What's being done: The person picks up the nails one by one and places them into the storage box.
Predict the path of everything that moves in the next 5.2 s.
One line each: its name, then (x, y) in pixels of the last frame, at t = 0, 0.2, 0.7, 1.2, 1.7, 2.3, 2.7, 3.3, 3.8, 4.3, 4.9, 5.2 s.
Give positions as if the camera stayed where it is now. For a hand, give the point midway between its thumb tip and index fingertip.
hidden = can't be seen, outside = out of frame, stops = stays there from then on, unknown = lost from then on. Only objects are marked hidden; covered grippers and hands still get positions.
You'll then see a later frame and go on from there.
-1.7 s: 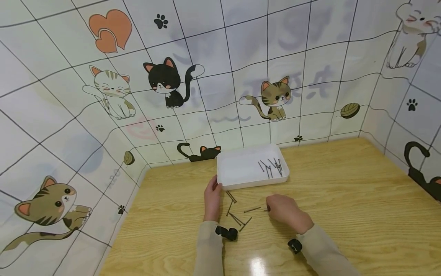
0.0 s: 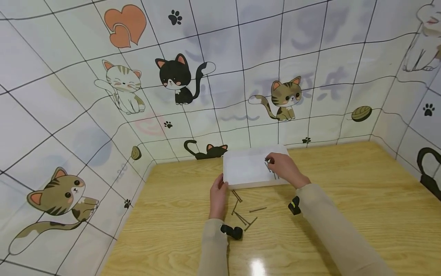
thin metal nail: (267, 161) (265, 161) (264, 167) hidden hidden hidden (268, 174) stops
right hand: (270, 163) (267, 161) (267, 168) (270, 172) (271, 172) (271, 172) (271, 168) (275, 169) (274, 175) (273, 183) (268, 191) (264, 195)

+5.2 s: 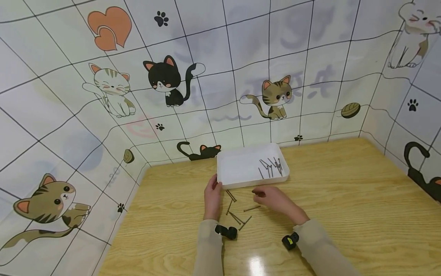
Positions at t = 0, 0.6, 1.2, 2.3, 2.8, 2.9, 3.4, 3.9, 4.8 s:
thin metal nail: (252, 209) (252, 209) (249, 212) (251, 208) (253, 211) (253, 210) (253, 200) (255, 186) (255, 159)
right hand: (256, 195) (254, 204) (254, 210) (258, 210) (261, 213) (261, 213) (258, 204) (256, 188) (256, 160)

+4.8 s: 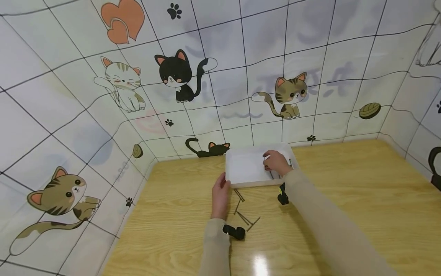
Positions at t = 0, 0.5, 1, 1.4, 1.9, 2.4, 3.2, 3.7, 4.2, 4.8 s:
right hand: (266, 160) (266, 161) (266, 163) (267, 164) (264, 160) (263, 159) (266, 175) (262, 183) (254, 199) (255, 218)

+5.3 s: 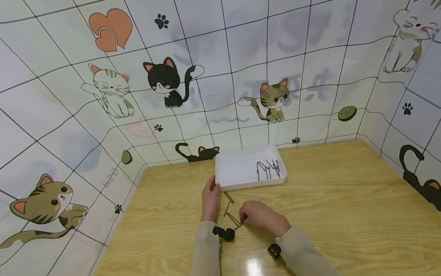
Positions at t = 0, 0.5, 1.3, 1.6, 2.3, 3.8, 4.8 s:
thin metal nail: (240, 225) (240, 223) (245, 204) (247, 191) (251, 163) (252, 169) hidden
thin metal nail: (235, 219) (235, 214) (237, 202) stops
right hand: (247, 223) (252, 222) (251, 208) unknown

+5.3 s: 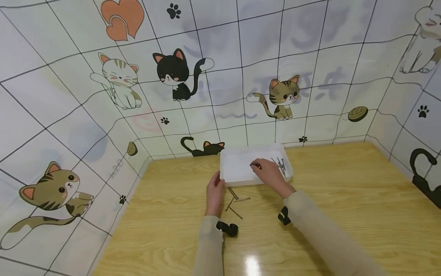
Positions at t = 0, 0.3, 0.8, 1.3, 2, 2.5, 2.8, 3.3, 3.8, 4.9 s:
thin metal nail: (243, 199) (243, 199) (243, 199) (240, 202) (241, 209) (243, 210) (244, 210) (247, 206) (248, 204) (250, 201)
right hand: (254, 167) (252, 178) (245, 193) (245, 200) (249, 207) (253, 211) (255, 212) (254, 208) (255, 205) unknown

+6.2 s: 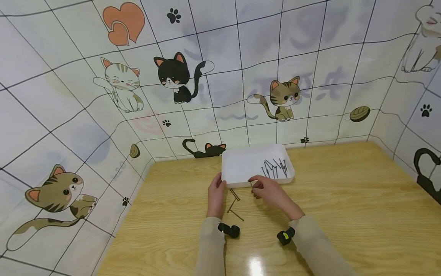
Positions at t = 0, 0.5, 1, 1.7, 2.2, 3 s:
thin metal nail: (253, 187) (256, 168) (259, 166) stops
right hand: (252, 186) (257, 167) (259, 165) (260, 163) (262, 164) (262, 167)

